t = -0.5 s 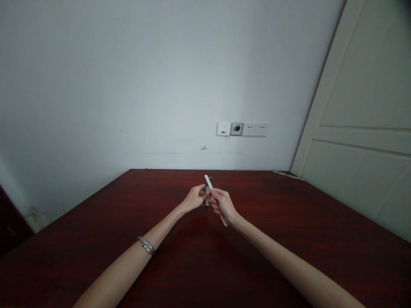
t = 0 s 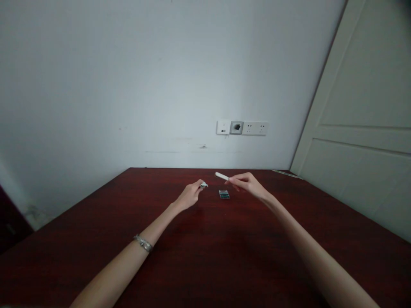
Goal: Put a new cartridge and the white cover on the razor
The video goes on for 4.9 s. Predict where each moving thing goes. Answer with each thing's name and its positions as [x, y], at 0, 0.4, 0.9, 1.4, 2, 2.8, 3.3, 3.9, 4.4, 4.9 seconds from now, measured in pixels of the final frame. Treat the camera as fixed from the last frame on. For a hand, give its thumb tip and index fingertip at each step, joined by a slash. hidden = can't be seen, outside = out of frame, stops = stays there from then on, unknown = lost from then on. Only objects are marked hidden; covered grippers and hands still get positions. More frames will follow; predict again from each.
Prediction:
grey and black razor handle: [203, 186] [204, 186] [203, 184] [202, 188] [206, 193] [206, 193] [206, 194] [208, 192] [208, 195] [205, 186]
white toothbrush: [231, 181] [219, 190] [218, 188] [222, 184] [219, 183] [220, 199] [218, 202] [220, 199] [216, 205] [227, 184]
left hand: [202, 189]/[206, 188] [200, 190]/[207, 187] [198, 189]/[205, 185] [204, 192]/[204, 187] [208, 197]/[208, 191] [209, 197]/[209, 191] [208, 198]/[211, 191] [210, 197]/[211, 190] [210, 198]/[211, 192] [203, 190]/[208, 188]
right hand: [229, 179]/[226, 186] [218, 189]/[223, 197] [217, 187]/[221, 195] [219, 183]/[220, 186] [217, 181]/[217, 184] [215, 189]/[211, 191] [213, 190]/[211, 193] [215, 191]/[212, 192] [212, 193]/[210, 197] [225, 182]/[225, 192]

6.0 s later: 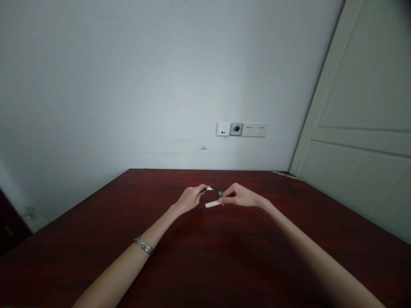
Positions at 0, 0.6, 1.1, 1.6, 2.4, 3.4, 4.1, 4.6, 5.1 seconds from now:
grey and black razor handle: [207, 189] [209, 199] [209, 196] [208, 195] [207, 193] [201, 190] [202, 191] [203, 192] [205, 192]
white toothbrush: [223, 201] [225, 182] [224, 178] [224, 174] [227, 176] [233, 186] [226, 203] [223, 208] [225, 208]
left hand: [203, 193]/[208, 190] [213, 200]/[212, 197] [212, 196]/[211, 193] [211, 196]/[211, 194] [209, 195]/[209, 193] [204, 193]/[204, 190] [204, 194]/[205, 191] [205, 194]/[206, 190] [208, 195]/[208, 190]
right hand: [220, 198]/[224, 204] [222, 181]/[223, 185] [220, 176]/[221, 180] [220, 176]/[220, 179] [223, 176]/[225, 181] [231, 186]/[230, 187] [225, 204]/[223, 205] [222, 209]/[218, 209] [229, 195]/[226, 195]

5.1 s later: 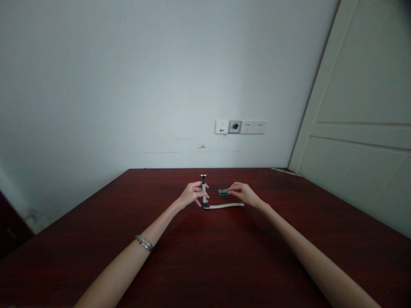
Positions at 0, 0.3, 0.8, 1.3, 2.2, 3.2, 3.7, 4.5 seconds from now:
green and black razor cartridge: [223, 194] [223, 194] [223, 194] [223, 194] [222, 193] [215, 188] [213, 191] [211, 190]
right hand: [228, 192]/[226, 192] [227, 188]/[225, 189] [224, 192]/[223, 193] [224, 192]/[223, 194] [224, 190]/[223, 193] [217, 188]/[216, 191] [215, 190]/[214, 193] [215, 190]/[213, 189]

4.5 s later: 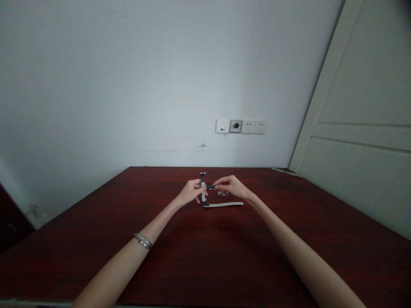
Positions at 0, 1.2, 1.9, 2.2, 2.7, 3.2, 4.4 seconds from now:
green and black razor cartridge: [211, 187] [213, 176] [209, 179] stops
left hand: [208, 188]/[206, 187] [208, 191]/[206, 186] [213, 198]/[209, 194] [213, 197]/[209, 194] [213, 196]/[210, 192] [213, 197]/[211, 193] [214, 195]/[213, 194]
right hand: [215, 188]/[213, 188] [218, 177]/[217, 176] [214, 180]/[211, 177] [214, 180]/[211, 178] [214, 181]/[211, 179] [213, 182]/[211, 180] [214, 183]/[211, 184]

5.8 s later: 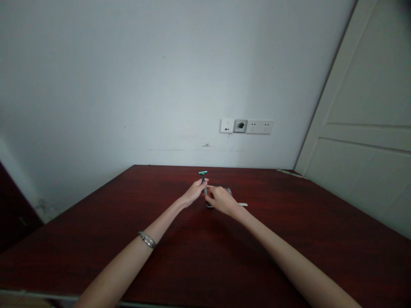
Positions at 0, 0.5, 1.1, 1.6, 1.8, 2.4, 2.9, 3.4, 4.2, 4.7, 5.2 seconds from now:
green and black razor cartridge: [203, 173] [207, 172] [208, 183] stops
green and black razor cartridge: [194, 189] [194, 189] [194, 189] [194, 189] [194, 189] [194, 188] [194, 187] [211, 186] [215, 191] [216, 191] [218, 184]
left hand: [208, 182]/[210, 180] [205, 178]/[208, 184] [194, 171]/[199, 179] [197, 176]/[199, 177] [194, 185]/[195, 182] [192, 193]/[197, 184] [194, 192]/[196, 183] [210, 191]/[210, 178] [213, 197]/[216, 185] [214, 197]/[217, 185] [213, 188]/[213, 186]
right hand: [206, 195]/[210, 200] [207, 192]/[211, 196] [207, 197]/[210, 193] [207, 195]/[210, 194] [211, 188]/[215, 192] [219, 193]/[224, 199] [217, 193]/[224, 200] [216, 186]/[216, 186] [217, 186]/[216, 189] [217, 188]/[217, 190] [220, 182]/[218, 184]

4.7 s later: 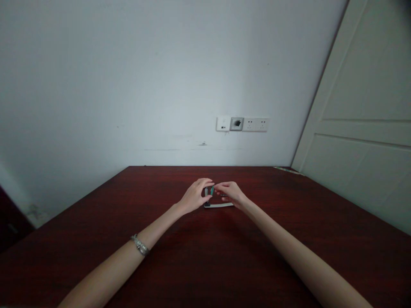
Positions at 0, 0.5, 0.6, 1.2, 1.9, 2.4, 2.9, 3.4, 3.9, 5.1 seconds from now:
green and black razor cartridge: [213, 191] [215, 184] [213, 184] [208, 186] [221, 180] [223, 189] stops
left hand: [211, 196]/[214, 184] [210, 188]/[210, 185] [211, 187]/[211, 186] [205, 187]/[206, 186] [204, 184]/[204, 182] [201, 182]/[201, 183] stops
right hand: [214, 187]/[214, 189] [217, 181]/[216, 183] [216, 182]/[215, 183] [214, 190]/[213, 186] [225, 183]/[224, 183] [228, 191]/[229, 191] stops

